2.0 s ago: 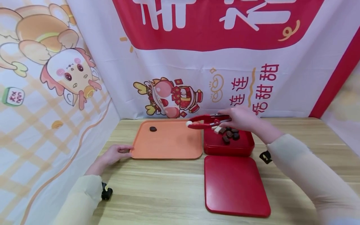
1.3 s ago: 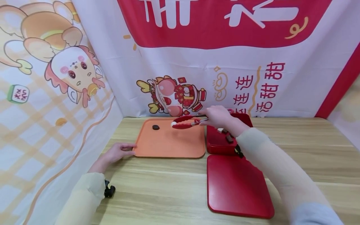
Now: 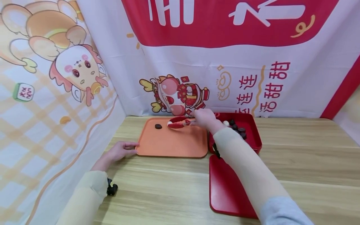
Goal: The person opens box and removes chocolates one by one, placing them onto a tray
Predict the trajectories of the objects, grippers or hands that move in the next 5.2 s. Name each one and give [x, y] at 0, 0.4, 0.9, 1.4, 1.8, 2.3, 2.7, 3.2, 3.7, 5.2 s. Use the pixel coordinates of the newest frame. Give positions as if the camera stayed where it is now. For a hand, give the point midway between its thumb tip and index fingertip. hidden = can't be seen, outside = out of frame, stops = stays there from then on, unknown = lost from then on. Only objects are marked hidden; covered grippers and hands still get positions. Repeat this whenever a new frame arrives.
red tongs: [188, 121] [188, 123] [190, 121] [196, 120] [209, 119] [229, 118] [250, 123] [263, 130] [263, 134] [259, 134]
right hand: [187, 121] [188, 123] [190, 120] [196, 119] [209, 118] [229, 117] [244, 122] [259, 132] [262, 137] [256, 137]

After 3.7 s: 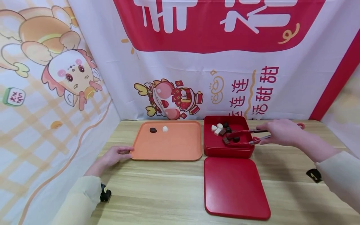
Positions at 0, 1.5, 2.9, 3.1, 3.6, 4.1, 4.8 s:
red tongs: [255, 136] [251, 136] [239, 121] [232, 120] [218, 120] [206, 122] [199, 123]
rectangular brown chocolate: [226, 141] [222, 140] [209, 122] [203, 122] [192, 121] [183, 123] [178, 126]
right hand: [254, 139] [249, 138] [239, 123] [233, 121] [219, 120] [209, 121] [199, 123]

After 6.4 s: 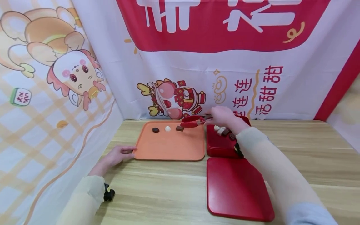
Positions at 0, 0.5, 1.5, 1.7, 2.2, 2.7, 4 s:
red tongs: [202, 120] [211, 120] [242, 126] [249, 128] [259, 132] [260, 134] [254, 136]
right hand: [201, 120] [210, 120] [242, 127] [247, 129] [257, 133] [257, 136] [252, 138]

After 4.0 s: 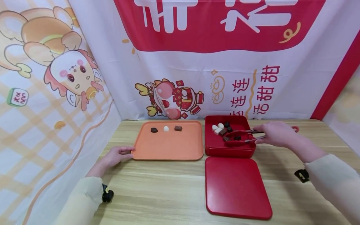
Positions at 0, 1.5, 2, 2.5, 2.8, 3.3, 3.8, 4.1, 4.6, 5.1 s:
red tongs: [251, 136] [252, 125] [242, 123] [229, 122] [223, 121] [213, 121] [210, 121] stops
oval brown chocolate: [227, 139] [224, 128] [213, 124] [202, 123] [198, 124] [191, 125] stops
right hand: [250, 138] [251, 127] [241, 124] [228, 121] [222, 121] [212, 122] [209, 123] stops

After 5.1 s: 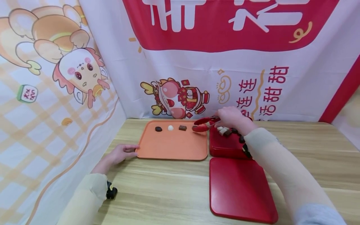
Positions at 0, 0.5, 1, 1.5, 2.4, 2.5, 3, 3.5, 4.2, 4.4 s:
red tongs: [214, 122] [225, 117] [241, 118] [255, 128] [256, 131] [256, 132] [254, 132] [253, 134] [257, 130] [257, 127]
right hand: [212, 124] [224, 117] [242, 119] [253, 128] [252, 132] [253, 133] [252, 133] [252, 135] [255, 131] [256, 129]

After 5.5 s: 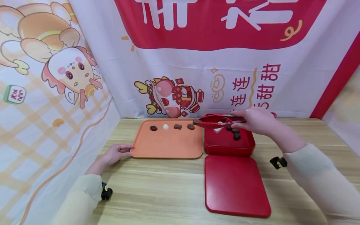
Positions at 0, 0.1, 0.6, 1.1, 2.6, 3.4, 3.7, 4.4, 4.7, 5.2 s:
red tongs: [227, 121] [224, 121] [210, 125] [196, 129] [172, 132] [173, 133] [178, 131] [209, 126] [227, 124] [247, 131]
rectangular brown chocolate: [196, 121] [194, 122] [182, 127] [170, 133] [151, 136] stops
right hand: [228, 121] [225, 122] [212, 126] [196, 130] [173, 135] [173, 134] [177, 132] [210, 126] [227, 125] [244, 132]

